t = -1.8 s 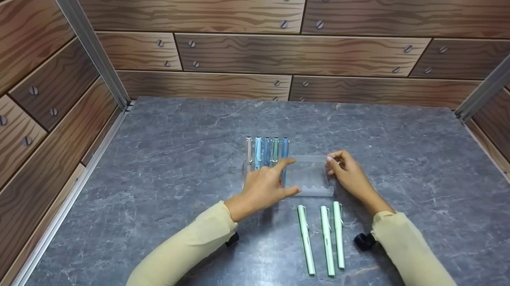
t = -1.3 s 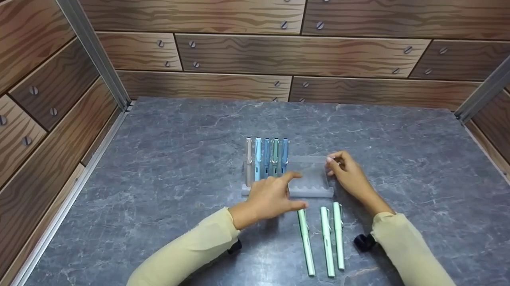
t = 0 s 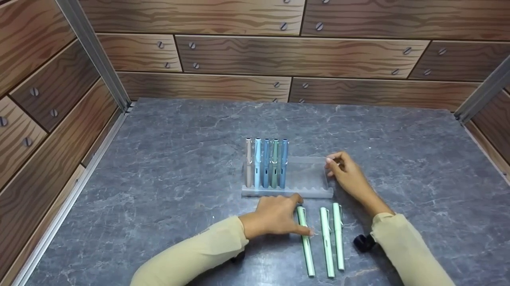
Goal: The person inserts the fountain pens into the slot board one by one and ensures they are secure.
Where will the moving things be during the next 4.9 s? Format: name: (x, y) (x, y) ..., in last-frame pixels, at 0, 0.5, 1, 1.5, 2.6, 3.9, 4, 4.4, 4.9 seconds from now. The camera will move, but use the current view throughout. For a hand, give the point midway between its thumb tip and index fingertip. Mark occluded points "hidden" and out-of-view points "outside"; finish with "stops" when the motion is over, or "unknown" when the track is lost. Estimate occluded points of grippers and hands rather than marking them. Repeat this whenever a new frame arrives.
light green fountain pen: (306, 241) (306, 241) (304, 241) (302, 240) (302, 236) (303, 213) (303, 210) (301, 200) (298, 190)
left hand: (313, 220) (311, 222) (310, 222) (308, 221) (311, 217) (314, 197) (313, 194) (313, 186) (309, 177)

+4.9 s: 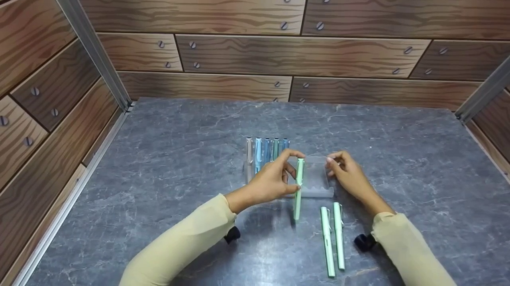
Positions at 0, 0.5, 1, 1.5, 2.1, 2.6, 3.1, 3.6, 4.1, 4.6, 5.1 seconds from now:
light green fountain pen: (299, 189) (296, 178) (296, 171) (295, 168) (295, 166) (295, 168) (295, 168) (295, 168) (294, 167) stops
left hand: (309, 176) (306, 167) (306, 161) (304, 158) (304, 156) (304, 161) (303, 162) (307, 161) (305, 157) (304, 153) (304, 152)

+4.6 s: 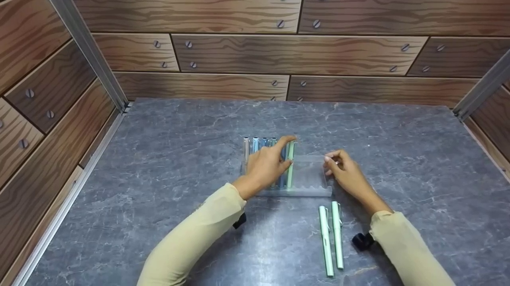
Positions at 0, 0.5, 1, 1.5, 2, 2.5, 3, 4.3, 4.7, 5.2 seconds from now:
left hand: (301, 153) (302, 152) (310, 166) (323, 185) (333, 199) (335, 214) (334, 220) (327, 224) (331, 221) (334, 222)

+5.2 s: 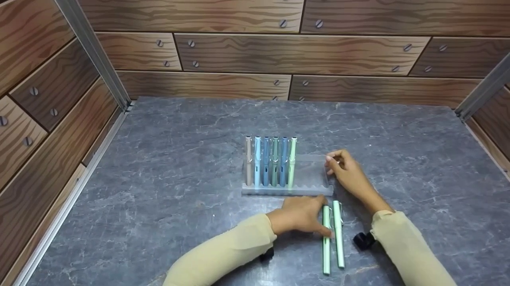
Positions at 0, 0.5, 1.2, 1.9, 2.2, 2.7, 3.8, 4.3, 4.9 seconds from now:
light green fountain pen: (327, 240) (324, 239) (321, 238) (321, 232) (318, 219) (313, 203) (306, 167) stops
left hand: (335, 221) (331, 222) (328, 220) (330, 213) (327, 203) (323, 190) (314, 158) stops

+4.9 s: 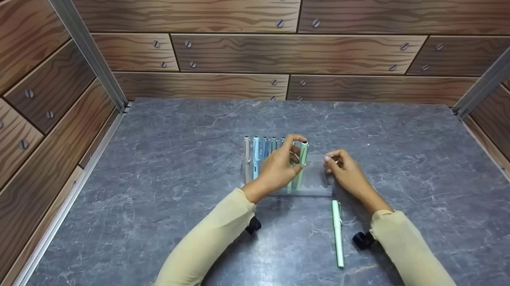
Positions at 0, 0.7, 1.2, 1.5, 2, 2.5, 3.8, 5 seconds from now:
left hand: (309, 158) (312, 161) (315, 161) (315, 160) (313, 156) (309, 152) (322, 170) (348, 207)

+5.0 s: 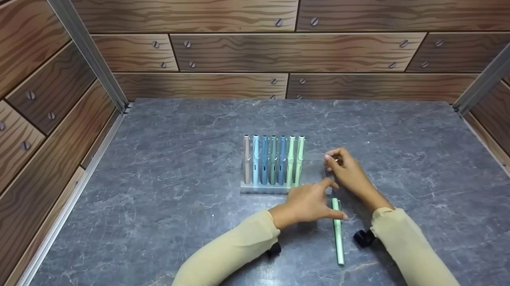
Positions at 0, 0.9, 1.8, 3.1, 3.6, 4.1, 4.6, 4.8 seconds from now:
light green fountain pen: (338, 231) (338, 231) (335, 233) (329, 215) (324, 199) (317, 180) (313, 170) (312, 166)
left hand: (348, 205) (346, 215) (341, 216) (342, 200) (337, 185) (329, 167) (324, 159) (323, 156)

